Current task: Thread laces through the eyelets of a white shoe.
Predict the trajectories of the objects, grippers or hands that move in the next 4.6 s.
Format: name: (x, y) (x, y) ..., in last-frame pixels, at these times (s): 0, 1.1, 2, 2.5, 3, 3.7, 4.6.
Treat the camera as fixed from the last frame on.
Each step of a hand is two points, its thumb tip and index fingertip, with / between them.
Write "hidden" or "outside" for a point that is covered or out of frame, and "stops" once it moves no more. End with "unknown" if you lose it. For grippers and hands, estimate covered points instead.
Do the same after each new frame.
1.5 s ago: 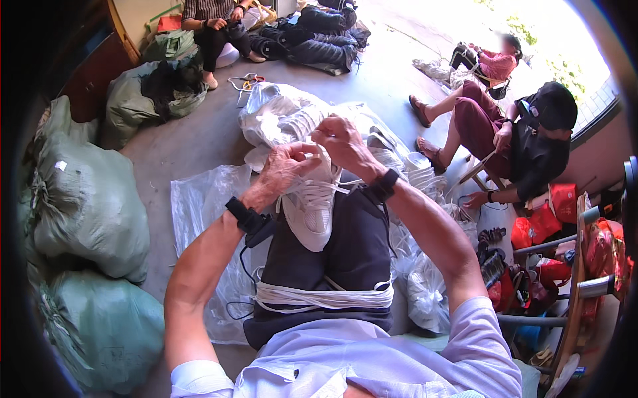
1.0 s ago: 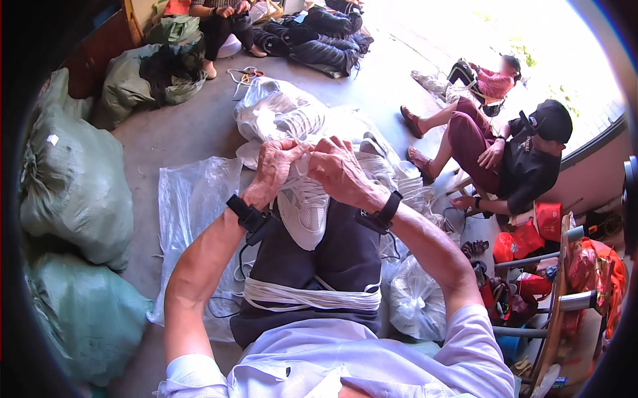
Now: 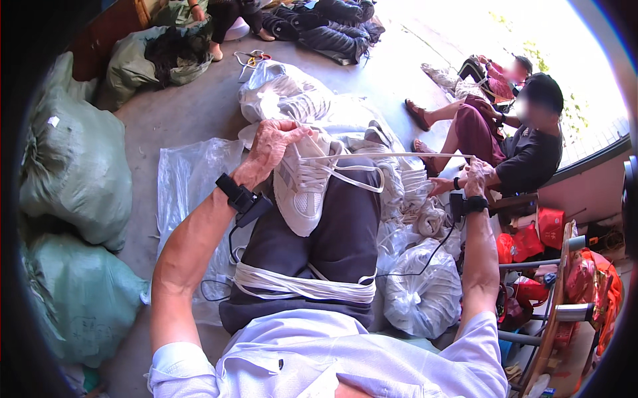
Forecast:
white sneaker with laces: (302, 186) (284, 183) stops
white shoelace: (329, 162) (291, 163) (288, 163) (287, 163) (293, 162) (283, 161) (280, 166)
left hand: (295, 134)/(299, 139) (150, 106)/(153, 106) (93, 115)/(97, 116) (102, 133)/(104, 141) (98, 137)/(102, 144) (117, 135)/(121, 133) (141, 145)/(146, 143)
right hand: (452, 149)/(449, 152) (336, 182)/(333, 171) (326, 178)/(327, 172) (382, 170)/(380, 167) (425, 158)/(425, 146) (428, 165)/(425, 160) (324, 171)/(320, 171)

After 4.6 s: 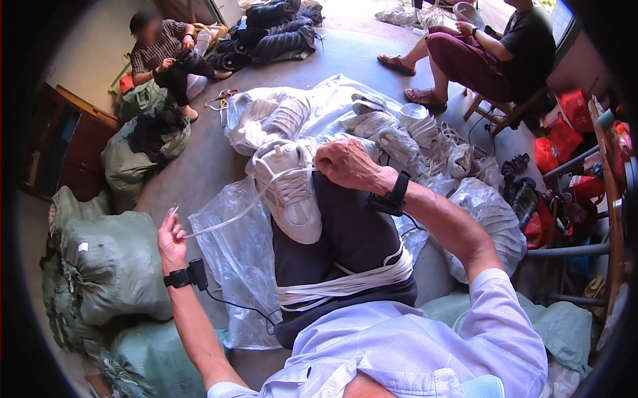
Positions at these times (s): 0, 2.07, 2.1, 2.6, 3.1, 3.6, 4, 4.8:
white shoelace: (286, 175) (293, 182) (294, 182) (291, 178) (287, 183) (301, 168) (304, 165) (289, 168)
left hand: (168, 214)/(171, 209) (274, 173)/(271, 171) (275, 169)/(273, 169) (270, 149)/(274, 150) (265, 150)/(270, 149) (268, 150)/(273, 150) (269, 151)/(274, 151) (214, 188)/(215, 183)
right hand: (322, 164)/(320, 164) (302, 161)/(304, 155) (301, 160)/(303, 155) (268, 139)/(268, 136) (285, 169)/(275, 168) (366, 101)/(367, 100) (394, 94)/(397, 97) (394, 82)/(390, 84)

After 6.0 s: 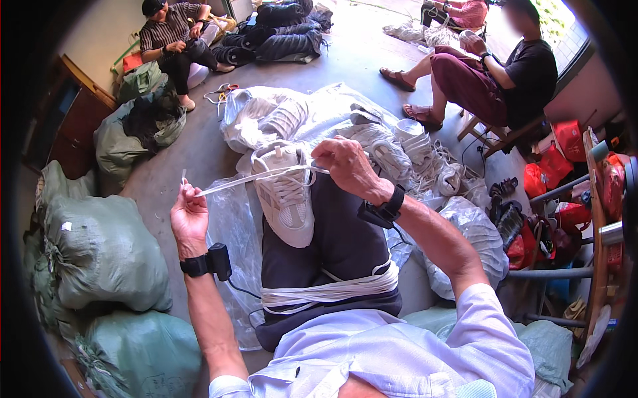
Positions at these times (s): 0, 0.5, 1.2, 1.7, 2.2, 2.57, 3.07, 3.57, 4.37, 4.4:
white sneaker with laces: (285, 195) (285, 195) (285, 198) (288, 200) (289, 201) (287, 199) (288, 198) (294, 202) (299, 198) (299, 197)
white shoelace: (286, 172) (286, 174) (282, 177) (285, 185) (288, 186) (286, 180) (295, 173) (306, 171) (319, 166) (320, 166)
left hand: (179, 186)/(183, 180) (215, 174)/(214, 166) (258, 176)/(261, 180) (257, 173)/(256, 176) (264, 167)/(262, 169) (258, 166)/(256, 167) (254, 170)/(263, 169) (297, 177)/(296, 167) (303, 175)/(301, 171) (303, 174)/(302, 170)
right hand: (323, 158)/(316, 154) (319, 165)/(314, 160) (295, 159)/(290, 150) (281, 164)/(277, 166) (280, 160)/(275, 163) (289, 153)/(288, 155) (332, 130)/(331, 128) (307, 164)/(305, 155) (339, 84)/(343, 90) (346, 87)/(349, 93)

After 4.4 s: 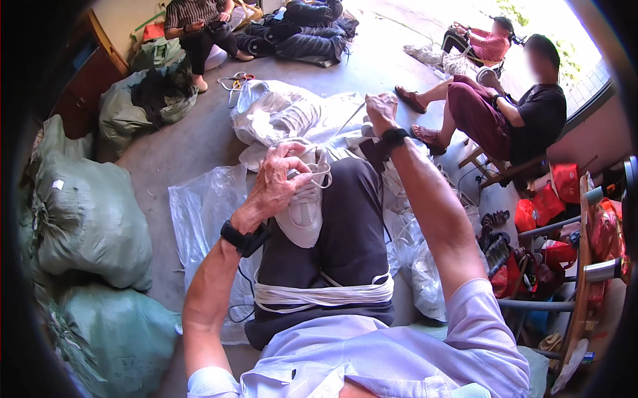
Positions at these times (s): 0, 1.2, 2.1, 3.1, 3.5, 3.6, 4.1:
white sneaker with laces: (300, 200) (250, 178) hidden hidden hidden hidden hidden
white sneaker without laces: hidden (343, 174) (282, 197) (285, 207) (285, 191) (289, 192) (282, 195)
left hand: (308, 178)/(306, 174) (202, 167)/(216, 154) (232, 158)/(249, 163) (248, 185)/(257, 180) (249, 172)/(260, 165) (250, 177)/(260, 173) (284, 192)/(266, 138)
right hand: (356, 99)/(358, 105) (374, 137)/(367, 126) (315, 163)/(314, 165) (300, 166)/(306, 151) (290, 149)/(305, 144) (286, 156)/(302, 147) (294, 166)/(313, 172)

